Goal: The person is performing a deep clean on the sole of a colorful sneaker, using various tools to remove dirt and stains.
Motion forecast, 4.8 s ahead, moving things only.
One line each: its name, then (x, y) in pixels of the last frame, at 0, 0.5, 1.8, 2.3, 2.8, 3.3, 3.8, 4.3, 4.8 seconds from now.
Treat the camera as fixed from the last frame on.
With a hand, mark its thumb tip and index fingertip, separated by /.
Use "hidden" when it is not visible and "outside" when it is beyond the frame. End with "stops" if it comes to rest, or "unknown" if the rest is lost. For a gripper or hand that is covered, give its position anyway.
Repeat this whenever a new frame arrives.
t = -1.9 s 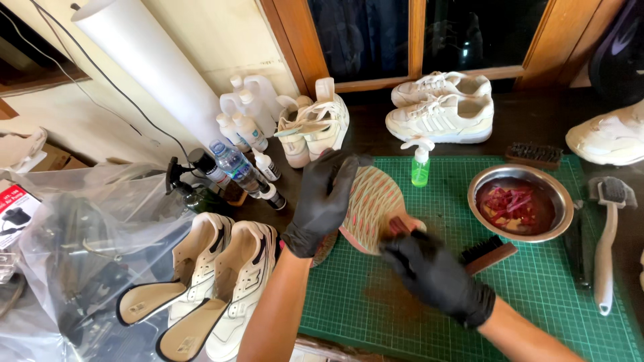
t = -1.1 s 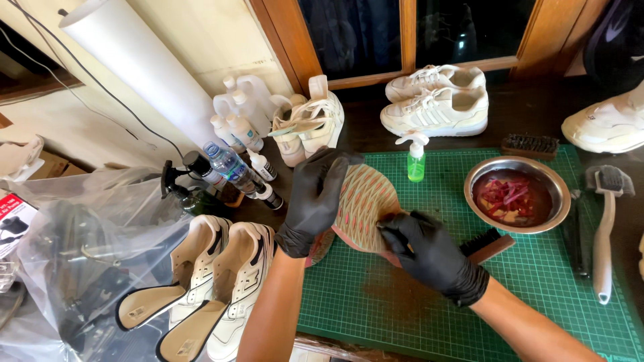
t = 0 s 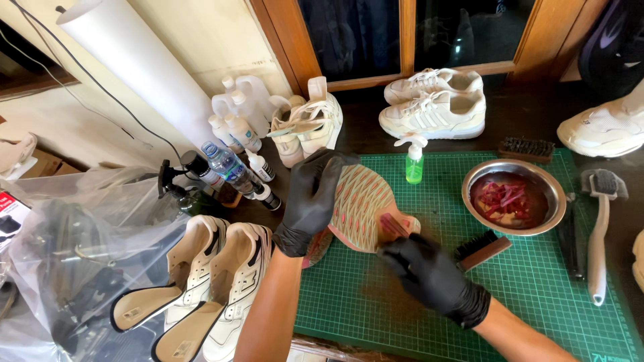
pink and blue sneaker: (364, 209) (366, 210) (362, 208) (356, 240) (341, 235) (353, 219) (346, 198) (355, 198) (355, 206)
thin metal pick tool: (385, 247) (388, 242) (375, 238) (427, 240) (436, 239) (436, 241) (442, 240) (439, 240) (437, 238)
left hand: (339, 155)/(345, 177) (341, 159)/(360, 162) (341, 155)/(359, 157) (334, 193)/(338, 181) (336, 190)/(342, 178) (338, 170)/(345, 160) (312, 178)/(315, 164) (342, 173)/(324, 141) (349, 203)/(327, 152)
right hand: (386, 256)/(386, 250) (388, 250)/(387, 240) (377, 249)/(377, 242) (429, 248)/(427, 244) (440, 248)/(438, 246) (441, 247)/(438, 243) (443, 248)/(441, 243) (442, 249)/(436, 241) (441, 248)/(436, 239)

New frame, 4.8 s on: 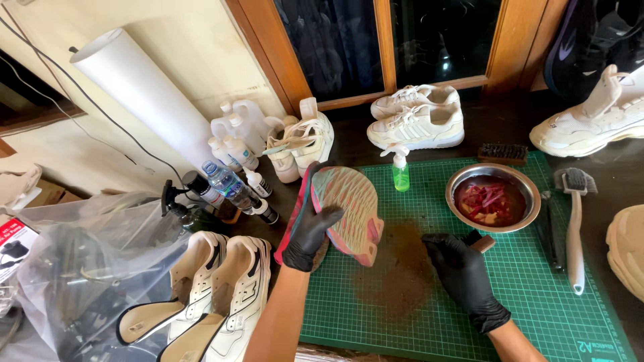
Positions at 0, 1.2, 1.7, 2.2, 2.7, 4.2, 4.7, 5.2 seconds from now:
pink and blue sneaker: (347, 211) (374, 213) (373, 215) (366, 212) (354, 207) (341, 217) (337, 213) (328, 223)
thin metal pick tool: (426, 238) (430, 239) (436, 237) (434, 238) (433, 239) (433, 243) (427, 245) (369, 237)
left hand: (341, 208)/(319, 164) (385, 200)/(376, 165) (383, 202)/(378, 165) (374, 204)/(366, 171) (361, 204)/(327, 165) (336, 224)/(321, 187) (336, 234)/(321, 210) (329, 251)/(310, 235)
right hand: (430, 248)/(425, 240) (434, 247)/(428, 240) (440, 244)/(434, 237) (438, 246)/(432, 238) (436, 246)/(432, 237) (435, 250)/(431, 241) (431, 254)/(431, 241) (370, 249)/(376, 243)

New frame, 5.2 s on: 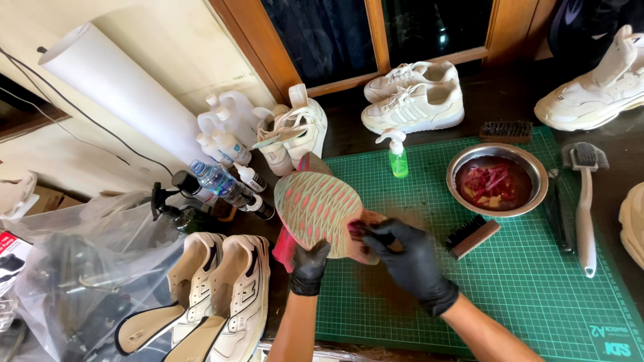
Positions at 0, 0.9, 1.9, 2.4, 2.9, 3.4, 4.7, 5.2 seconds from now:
thin metal pick tool: (364, 229) (360, 231) (358, 223) (363, 230) (371, 233) (372, 230) (368, 232) (380, 235)
left hand: (328, 242)/(307, 227) (315, 236)/(311, 246) (298, 223)/(336, 224) (307, 229)/(326, 221) (305, 230)/(328, 223) (302, 231)/(332, 228) (303, 236)/(319, 239) (310, 235)/(322, 246)
right hand: (366, 242)/(371, 236) (363, 235)/(358, 215) (358, 229)/(361, 230) (366, 236)/(365, 232) (373, 237)/(376, 237) (374, 236)/(378, 237) (375, 236)/(381, 237) (388, 240)/(388, 244)

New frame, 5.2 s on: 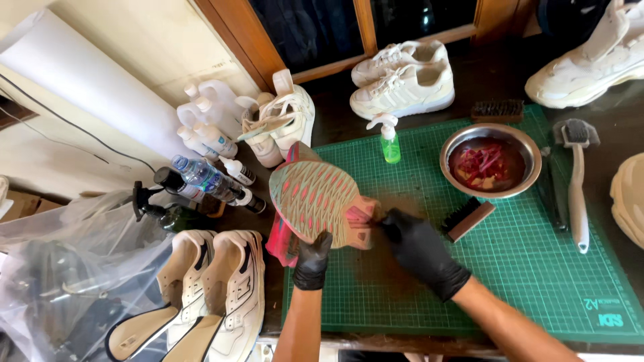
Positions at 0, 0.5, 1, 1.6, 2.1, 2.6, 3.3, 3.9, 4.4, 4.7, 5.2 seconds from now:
pink and blue sneaker: (320, 205) (323, 202) (325, 189) (313, 195) (312, 195) (306, 199) (304, 197) (301, 205) (301, 206) (304, 205) (313, 197)
thin metal pick tool: (374, 223) (417, 209) (437, 224) (368, 212) (365, 218) (376, 231) (373, 228) (373, 229) (368, 215) (362, 213) (364, 227)
left hand: (302, 225)/(315, 236) (299, 219)/(334, 226) (349, 222)/(322, 188) (326, 211)/(308, 203) (313, 218)/(301, 206) (312, 226)/(309, 220) (304, 223)/(303, 225) (284, 226)/(288, 231) (300, 229)/(291, 232) (305, 225)/(297, 231) (297, 226)/(308, 223)
right hand: (383, 228)/(383, 231) (412, 214)/(418, 210) (430, 226)/(433, 225) (372, 216)/(371, 211) (369, 223)/(373, 223) (384, 238)/(382, 235) (381, 238)/(375, 233) (381, 232)/(378, 232) (373, 221)/(374, 221) (369, 216)/(370, 217) (370, 230)/(372, 233)

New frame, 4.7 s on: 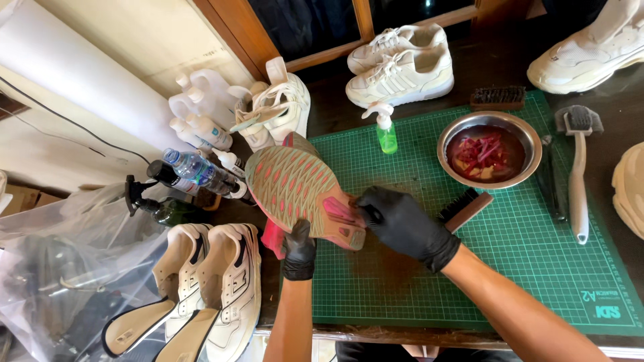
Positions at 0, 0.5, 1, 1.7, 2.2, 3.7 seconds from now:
pink and blue sneaker: (302, 195) (311, 186) (321, 185) (326, 183) (325, 185) (330, 180)
thin metal pick tool: (355, 204) (358, 219) (366, 221) (365, 223) (363, 224) (348, 228)
left hand: (303, 215)/(295, 221) (294, 216)/(305, 213) (303, 206)/(330, 199) (306, 205)/(337, 203) stops
right hand: (362, 207)/(363, 208) (363, 221)/(365, 224) (370, 228)/(369, 228) (368, 228)/(366, 229) (365, 229)/(369, 231) (356, 232)/(358, 236)

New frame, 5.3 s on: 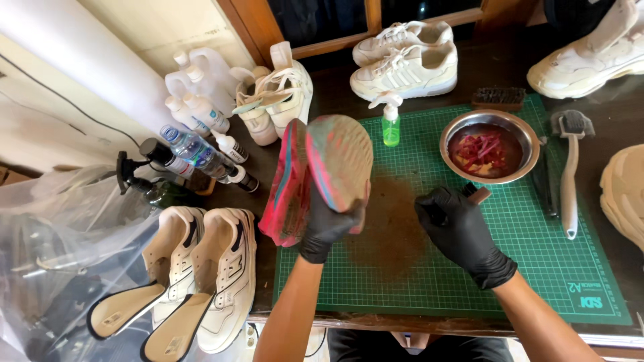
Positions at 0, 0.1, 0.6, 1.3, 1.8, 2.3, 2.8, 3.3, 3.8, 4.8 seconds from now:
pink and blue sneaker: (339, 169) (334, 166) (293, 181) (352, 208) (339, 204) (345, 194) (328, 186) (326, 190) (343, 190) (352, 182)
thin metal pick tool: (421, 203) (423, 205) (420, 211) hidden hidden (411, 183) (428, 183) (419, 202) (364, 213) (367, 211)
left hand: (368, 215)/(327, 148) (361, 209)/(326, 149) (318, 195)/(329, 193) (311, 211)/(321, 195) (334, 181)/(324, 137) (320, 163)/(334, 134) (302, 176)/(304, 137) (296, 177)/(298, 145) (321, 183)/(323, 149) (338, 156)/(333, 132)
right hand: (420, 207)/(421, 204) (423, 208)/(424, 206) (430, 206)/(417, 212) (391, 165)/(390, 159) (345, 198)/(365, 170) (431, 181)/(418, 165) (440, 191)/(434, 185) (415, 204)/(417, 203) (368, 224)/(369, 216) (371, 218)/(374, 220)

